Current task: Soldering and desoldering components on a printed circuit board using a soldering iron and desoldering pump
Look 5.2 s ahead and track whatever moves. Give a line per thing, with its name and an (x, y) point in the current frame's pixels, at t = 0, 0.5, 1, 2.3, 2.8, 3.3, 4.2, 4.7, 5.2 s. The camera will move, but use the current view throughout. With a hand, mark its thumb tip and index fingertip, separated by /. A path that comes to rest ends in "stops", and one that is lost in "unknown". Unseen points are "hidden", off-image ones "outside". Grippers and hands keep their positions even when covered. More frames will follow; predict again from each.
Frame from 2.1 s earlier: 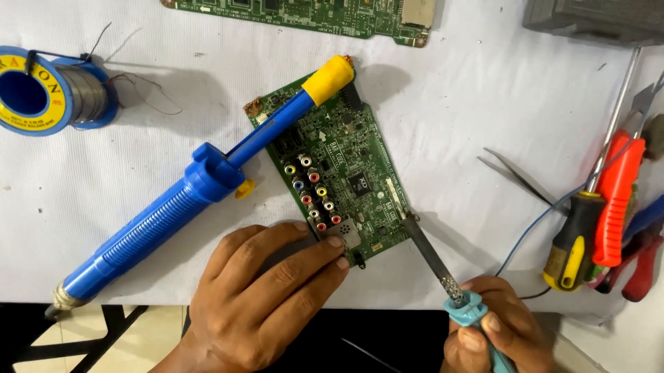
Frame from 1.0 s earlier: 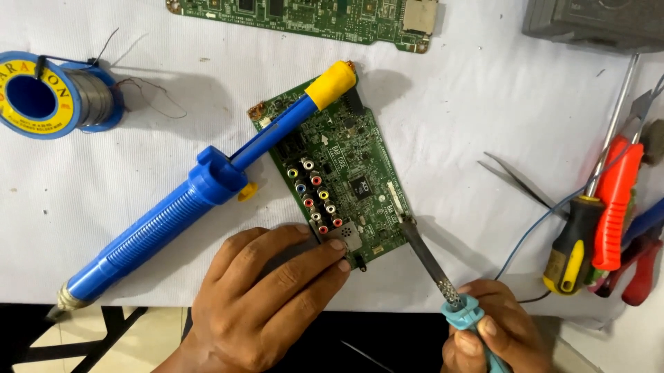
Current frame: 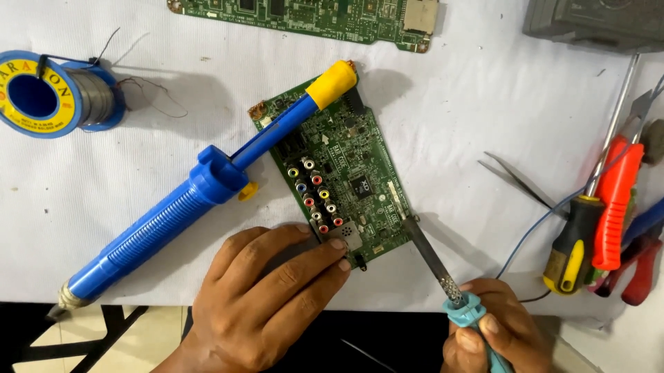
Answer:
soldering iron with light blue handle: (459, 301) (455, 302) (454, 302) (457, 298) (486, 303) outside outside outside outside
small green circuit board with colored RCA jacks: (335, 175) (335, 176) (335, 176) (337, 176) (338, 174) (346, 214) (347, 233) stops
left hand: (323, 285)/(344, 265) (323, 286)/(344, 264) (321, 285)/(344, 266) (322, 287)/(344, 266) (324, 287)/(343, 270) (309, 333)/(311, 330) outside outside outside
right hand: (474, 335)/(486, 319) (474, 333)/(486, 321) (468, 330)/(485, 318) (471, 329)/(484, 317) (503, 336)/(512, 320) outside outside outside outside

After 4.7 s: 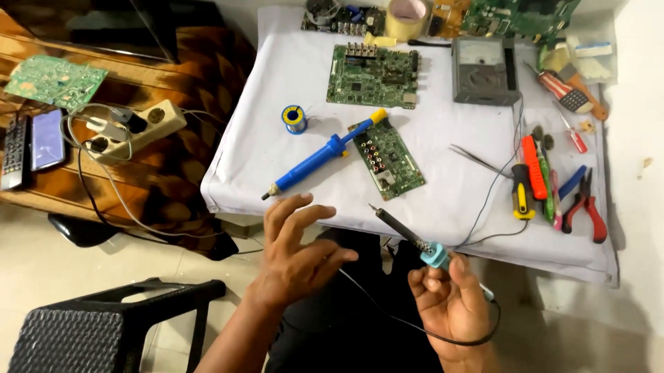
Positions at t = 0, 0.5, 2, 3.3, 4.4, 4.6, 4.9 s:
soldering iron with light blue handle: (433, 253) (436, 254) (456, 258) (468, 231) (465, 224) (465, 224) (466, 231)
small green circuit board with colored RCA jacks: (386, 157) (386, 157) (386, 157) (381, 143) stops
left hand: (353, 251)/(334, 247) (326, 211)/(345, 199) (350, 185)/(331, 184) (376, 170)/(385, 170) stops
right hand: (456, 261)/(448, 264) (449, 283)/(459, 258) (471, 277)/(479, 265) (485, 246)/(485, 218) (479, 239)/(478, 214) (481, 237)/(478, 217) (484, 246)/(480, 224)

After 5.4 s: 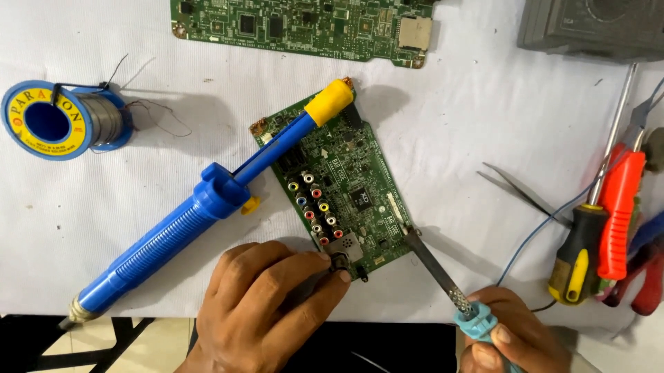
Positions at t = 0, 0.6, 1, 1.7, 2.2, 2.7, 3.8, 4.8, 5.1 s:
right hand: (497, 341)/(490, 332) (488, 342)/(497, 324) (492, 342)/(503, 326) (488, 347)/(498, 327) (491, 339)/(490, 331) (489, 345)/(496, 325) (490, 347)/(498, 326) (486, 336)/(479, 329) (482, 337)/(489, 323)

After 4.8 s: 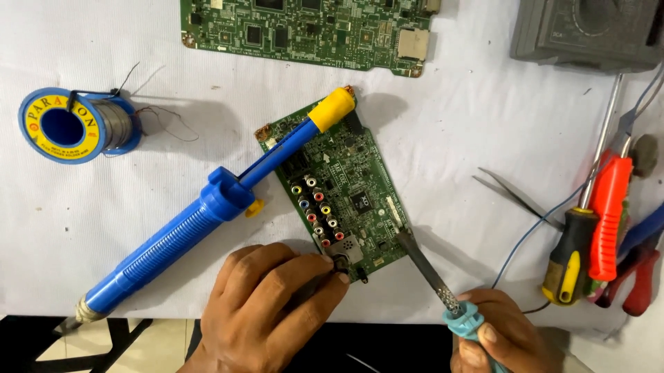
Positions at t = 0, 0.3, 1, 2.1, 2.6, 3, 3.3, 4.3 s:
right hand: (484, 336)/(477, 330) (479, 337)/(485, 322) (485, 343)/(484, 328) (481, 330)/(477, 334) (474, 339)/(490, 318) (476, 338)/(490, 315) (472, 350)/(491, 326) (472, 340)/(489, 317)

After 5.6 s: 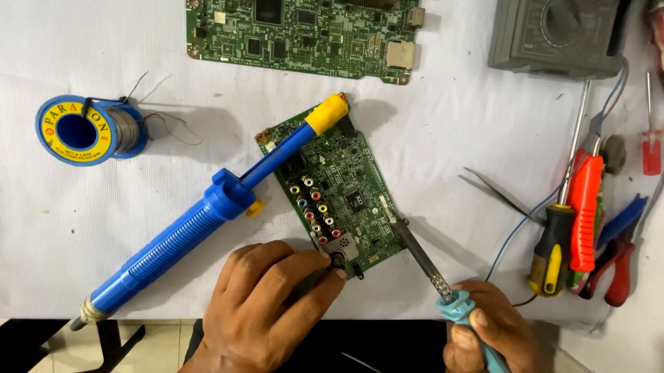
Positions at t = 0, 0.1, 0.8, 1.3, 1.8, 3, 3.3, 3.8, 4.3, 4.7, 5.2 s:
soldering iron with light blue handle: (449, 299) (451, 297) outside outside outside (465, 322) (460, 325) stops
small green circuit board with colored RCA jacks: (332, 190) (332, 190) (338, 213) (369, 263) (366, 273) (386, 246) (381, 231) stops
left hand: (323, 283)/(339, 272) (323, 283)/(339, 273) (343, 280)/(335, 271) (306, 287)/(315, 272) (317, 292)/(308, 280) (333, 290)/(324, 253) (324, 292)/(321, 238) stops
right hand: (468, 329)/(480, 307) (469, 328)/(480, 307) outside outside outside (483, 344)/(496, 331) (478, 354)/(485, 331) (475, 352)/(483, 333) (474, 351)/(483, 332) (481, 353)/(488, 335) (480, 353)/(487, 332)

